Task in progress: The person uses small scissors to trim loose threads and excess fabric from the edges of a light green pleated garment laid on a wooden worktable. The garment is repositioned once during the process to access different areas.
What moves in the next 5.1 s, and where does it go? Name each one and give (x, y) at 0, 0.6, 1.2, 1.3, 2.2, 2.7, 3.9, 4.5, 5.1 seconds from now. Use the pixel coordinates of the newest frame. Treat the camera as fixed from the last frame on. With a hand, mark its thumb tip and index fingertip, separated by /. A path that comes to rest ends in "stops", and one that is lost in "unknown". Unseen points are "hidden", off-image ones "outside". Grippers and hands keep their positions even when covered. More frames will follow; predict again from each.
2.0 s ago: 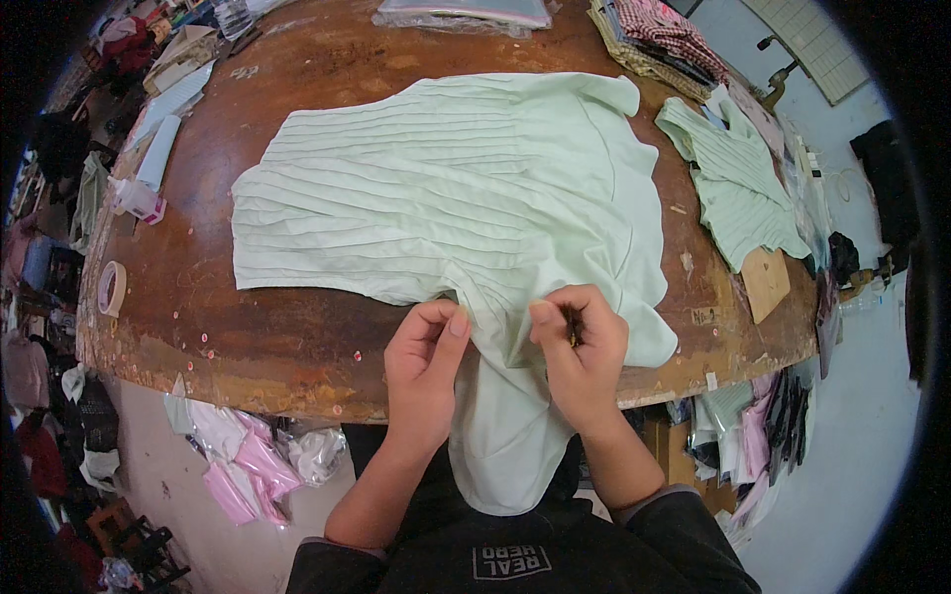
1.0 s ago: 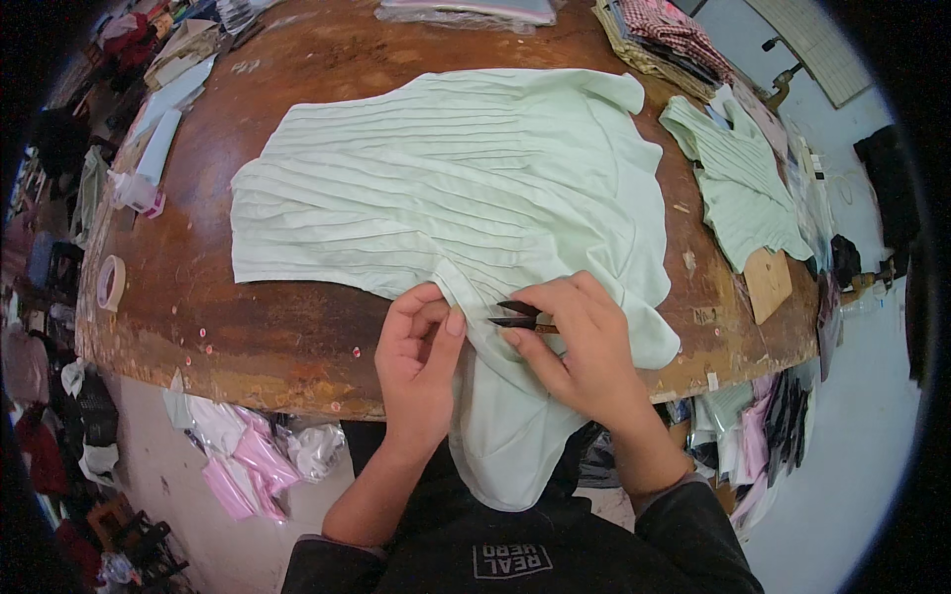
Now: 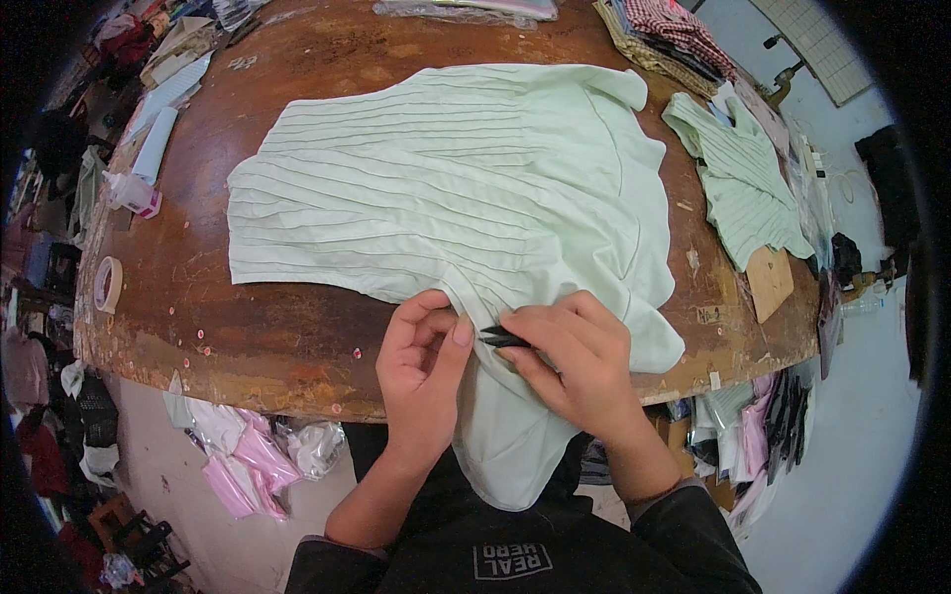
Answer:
small black thread scissors: (513, 339) (508, 341) (519, 383) (519, 383) (512, 372) (492, 389) (525, 343) (508, 345) (533, 353)
left hand: (465, 327)/(445, 292) (467, 326)/(457, 297) (465, 327)/(469, 328) (466, 328)/(469, 328) (470, 328)/(472, 332) (467, 329)/(469, 309) (472, 327)/(474, 319) (473, 325)/(475, 317) (471, 324)/(472, 328)
right hand: (509, 353)/(510, 321) (513, 355)/(512, 324) (518, 376)/(495, 369) (518, 373)/(496, 367) (517, 371)/(505, 368) (483, 404)/(478, 354) (513, 360)/(525, 321) (506, 359)/(515, 332) (516, 367)/(524, 334)

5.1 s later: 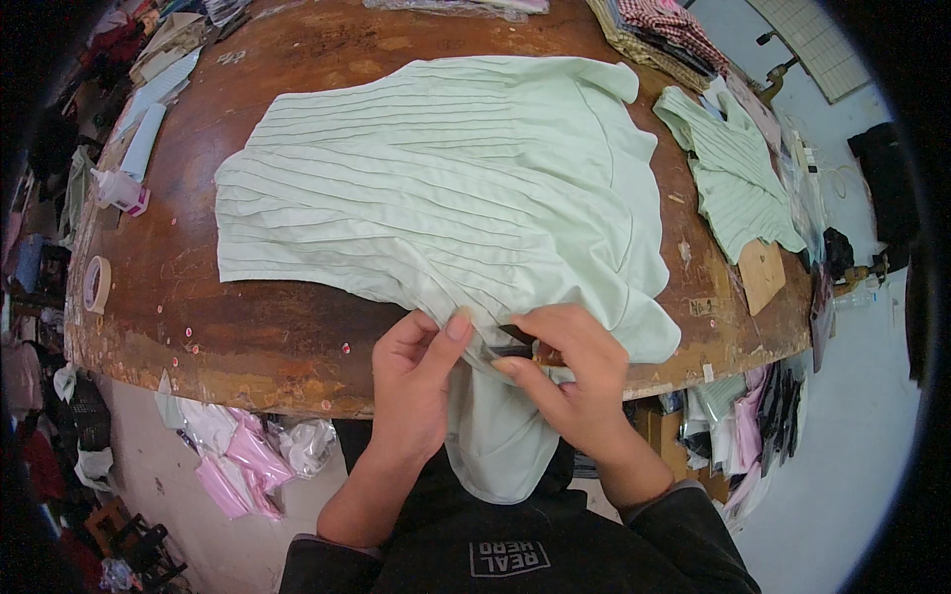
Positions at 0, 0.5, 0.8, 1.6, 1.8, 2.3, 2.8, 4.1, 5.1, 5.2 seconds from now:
small black thread scissors: (525, 346) (510, 372) (506, 364) (536, 384) (495, 405) (488, 407) (518, 371) (509, 359) (519, 336) (518, 338)
left hand: (461, 317)/(463, 320) (463, 322)/(462, 337) (464, 324)/(463, 339) (457, 324)/(462, 320) (438, 323)/(452, 298) (463, 323)/(463, 296) (466, 327)/(461, 302) (472, 330)/(469, 308) (461, 331)/(450, 296) (462, 329)/(451, 295)
right hand: (508, 360)/(516, 326) (512, 367)/(489, 367) (511, 364)/(489, 369) (501, 395)/(497, 349) (481, 414)/(472, 356) (475, 418)/(472, 366) (527, 360)/(500, 364) (513, 348)/(501, 371) (514, 352)/(529, 314) (511, 353)/(527, 317)

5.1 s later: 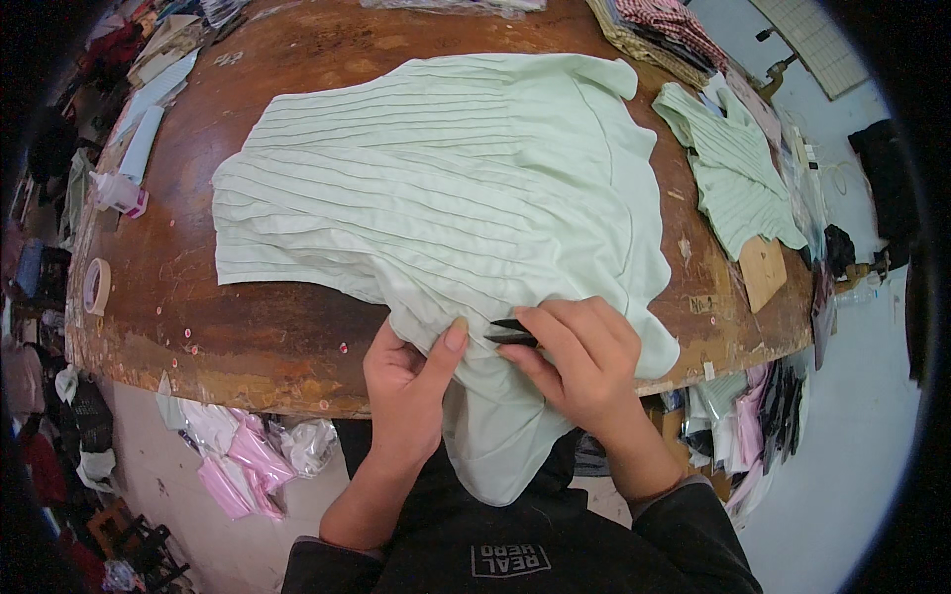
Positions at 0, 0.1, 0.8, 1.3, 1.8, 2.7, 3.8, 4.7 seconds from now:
small black thread scissors: (517, 334) (516, 337) (497, 339) (513, 367) (479, 395) (497, 330) (507, 362) (499, 349)
left hand: (458, 329)/(447, 295) (459, 328)/(449, 294) (467, 331)/(456, 296) (459, 330)/(448, 293) (453, 311)/(443, 280) (454, 316)/(451, 290) stops
right hand: (513, 351)/(527, 312) (510, 352)/(525, 315) (502, 346)/(511, 324) (493, 381)/(502, 333) (471, 413)/(463, 367) (502, 346)/(505, 313) (513, 365)/(490, 362) (506, 350)/(489, 355)

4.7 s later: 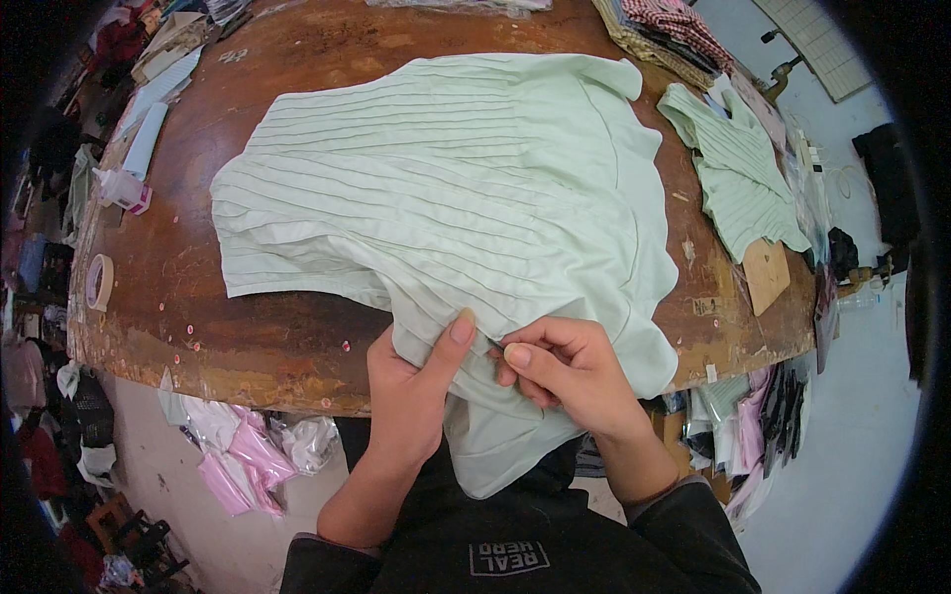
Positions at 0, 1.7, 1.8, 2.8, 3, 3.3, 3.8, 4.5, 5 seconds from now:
small black thread scissors: (502, 349) (506, 407) (513, 409) (540, 399) (512, 393) (544, 368) (517, 335) (508, 340) (511, 339)
left hand: (464, 318)/(464, 300) (433, 322)/(436, 289) (426, 320)/(436, 289) (452, 314)/(443, 278) (470, 312)/(449, 277) (453, 310)/(437, 283) (459, 317)/(444, 289) stops
right hand: (508, 350)/(492, 355) (491, 416)/(492, 378) (491, 425)/(489, 385) (521, 411)/(528, 373) (497, 407)/(500, 371) (523, 387)/(536, 338) (514, 349)/(518, 312) (511, 351)/(512, 322) (518, 350)/(520, 324)

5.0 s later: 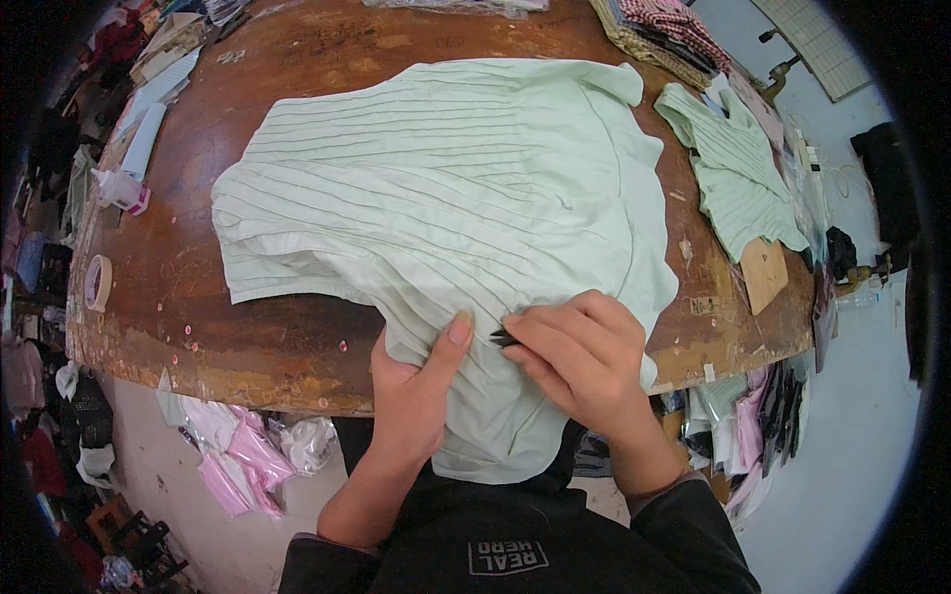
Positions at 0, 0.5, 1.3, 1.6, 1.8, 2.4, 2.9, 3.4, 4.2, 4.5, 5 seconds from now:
small black thread scissors: (507, 339) (503, 343) (525, 373) (517, 363) (513, 360) (511, 363) (513, 358) (509, 358) (493, 413) (483, 410) (503, 373)
right hand: (514, 350)/(516, 324) (514, 353)/(514, 326) (531, 381)/(516, 359) (528, 362)/(507, 361) (526, 361)/(505, 360) (524, 359)/(502, 358) (522, 358)/(503, 359) (520, 353)/(501, 361) (495, 417)/(485, 378) (478, 423)/(470, 389) (514, 381)/(493, 368)

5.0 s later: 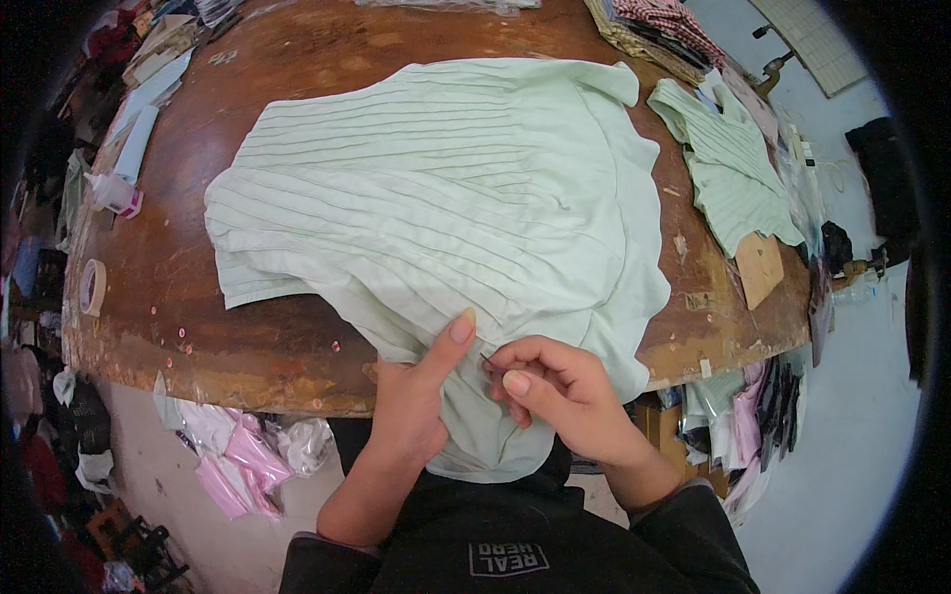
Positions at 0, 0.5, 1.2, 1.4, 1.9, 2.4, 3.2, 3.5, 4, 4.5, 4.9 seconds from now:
small black thread scissors: (498, 371) (508, 361) (509, 354) (507, 349) (514, 365) (521, 368) (510, 344) (508, 342) (541, 362) (525, 333) (520, 333)
right hand: (509, 379)/(488, 366) (515, 357)/(497, 361) (518, 351)/(499, 356) (516, 349)/(500, 353) (523, 365)/(498, 355) (522, 345)/(503, 361) (518, 346)/(505, 352) (515, 349)/(505, 352) (521, 372)/(523, 341) (518, 353)/(531, 313) (510, 351)/(523, 313)

